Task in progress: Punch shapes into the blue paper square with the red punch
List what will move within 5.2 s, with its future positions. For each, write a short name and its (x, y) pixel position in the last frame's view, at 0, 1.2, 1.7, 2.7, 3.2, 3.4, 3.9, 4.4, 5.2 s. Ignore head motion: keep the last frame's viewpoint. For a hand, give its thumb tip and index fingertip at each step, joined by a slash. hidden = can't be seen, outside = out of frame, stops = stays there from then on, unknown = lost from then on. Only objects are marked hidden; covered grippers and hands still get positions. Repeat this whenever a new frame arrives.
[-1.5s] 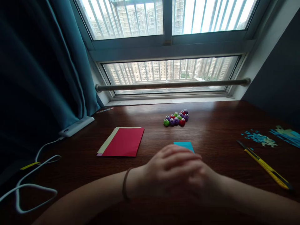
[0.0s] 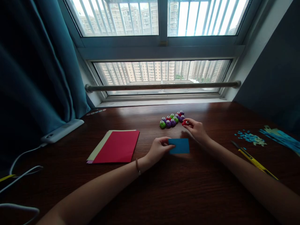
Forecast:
blue paper square: (179, 146) (174, 141) (174, 142) (174, 142) (175, 144) (176, 145) (176, 147) (176, 151) (175, 150)
red craft punch: (186, 123) (187, 135) (186, 135) (185, 136) (184, 137) (183, 138) (183, 139) (182, 142) (182, 142)
left hand: (176, 146)/(174, 144) (171, 137)/(169, 140) (171, 138)/(168, 142) (171, 138)/(168, 142) (173, 140)/(169, 143) (173, 140)/(169, 144) (173, 143)/(168, 148) (172, 147)/(167, 152) (179, 159)/(178, 158)
right hand: (183, 126)/(182, 122) (185, 141)/(184, 134) (185, 141)/(184, 134) (185, 142)/(183, 135) (184, 144)/(182, 137) (184, 144)/(181, 137) (183, 144)/(180, 139) (182, 147)/(179, 142) (182, 147)/(179, 142)

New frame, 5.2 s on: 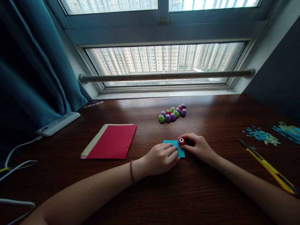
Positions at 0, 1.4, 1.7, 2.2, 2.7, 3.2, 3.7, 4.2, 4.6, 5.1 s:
left hand: (178, 159)/(177, 157) (178, 159)/(177, 160) (178, 159)/(177, 160) (178, 159)/(177, 161) (178, 159)/(178, 159) (181, 160)/(184, 139) (184, 165)/(184, 138) (186, 168)/(184, 139) (185, 168)/(184, 140) (180, 162)/(186, 146)
right hand: (183, 144)/(179, 140) (182, 144)/(179, 138) (182, 144)/(179, 139) (183, 144)/(179, 139) (182, 144)/(179, 139) (182, 145)/(180, 138) (185, 144)/(182, 131) (186, 149)/(178, 138) (183, 156)/(176, 141) (186, 154)/(177, 142)

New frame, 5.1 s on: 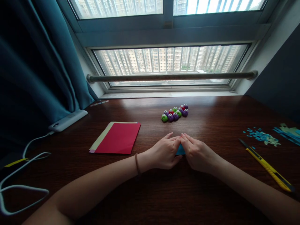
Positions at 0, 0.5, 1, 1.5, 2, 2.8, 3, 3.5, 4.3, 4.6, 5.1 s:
blue paper square: (180, 149) (180, 149) (179, 146) (174, 140) (171, 138) (172, 139) (171, 137) stops
red craft punch: hidden hidden (184, 139) (185, 135) (187, 132) (221, 119) (223, 119) (221, 119) stops
left hand: (182, 158)/(187, 143) (181, 158)/(185, 143) (180, 154)/(185, 136) (175, 138)/(170, 127) (171, 133)/(168, 128) (170, 132)/(167, 132) (168, 130)/(165, 131) stops
right hand: (187, 151)/(179, 140) (186, 149)/(179, 139) (187, 143)/(183, 133) (186, 139)/(184, 134) (187, 137)/(187, 132) (219, 120)/(223, 119) (220, 118)/(229, 112) (183, 144)/(181, 141) (182, 142)/(184, 142) stops

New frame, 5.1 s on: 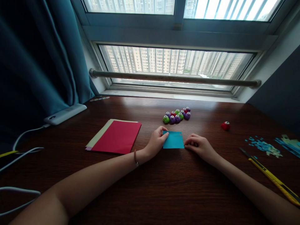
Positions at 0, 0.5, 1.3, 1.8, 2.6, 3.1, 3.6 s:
blue paper square: (173, 139) (173, 140) (173, 140) (173, 140) (175, 143) (179, 148) (179, 151)
left hand: (170, 133)/(168, 133) (170, 133)/(167, 133) (169, 133)/(167, 133) (170, 133)/(167, 133) (173, 136)/(170, 135) (175, 142)/(176, 138) (182, 171)/(194, 165)
right hand: (185, 146)/(186, 147) (185, 146)/(187, 147) (203, 133)/(205, 135) (256, 131)/(257, 128) (198, 131)/(199, 133) (187, 143)/(185, 143) (187, 142)/(186, 140)

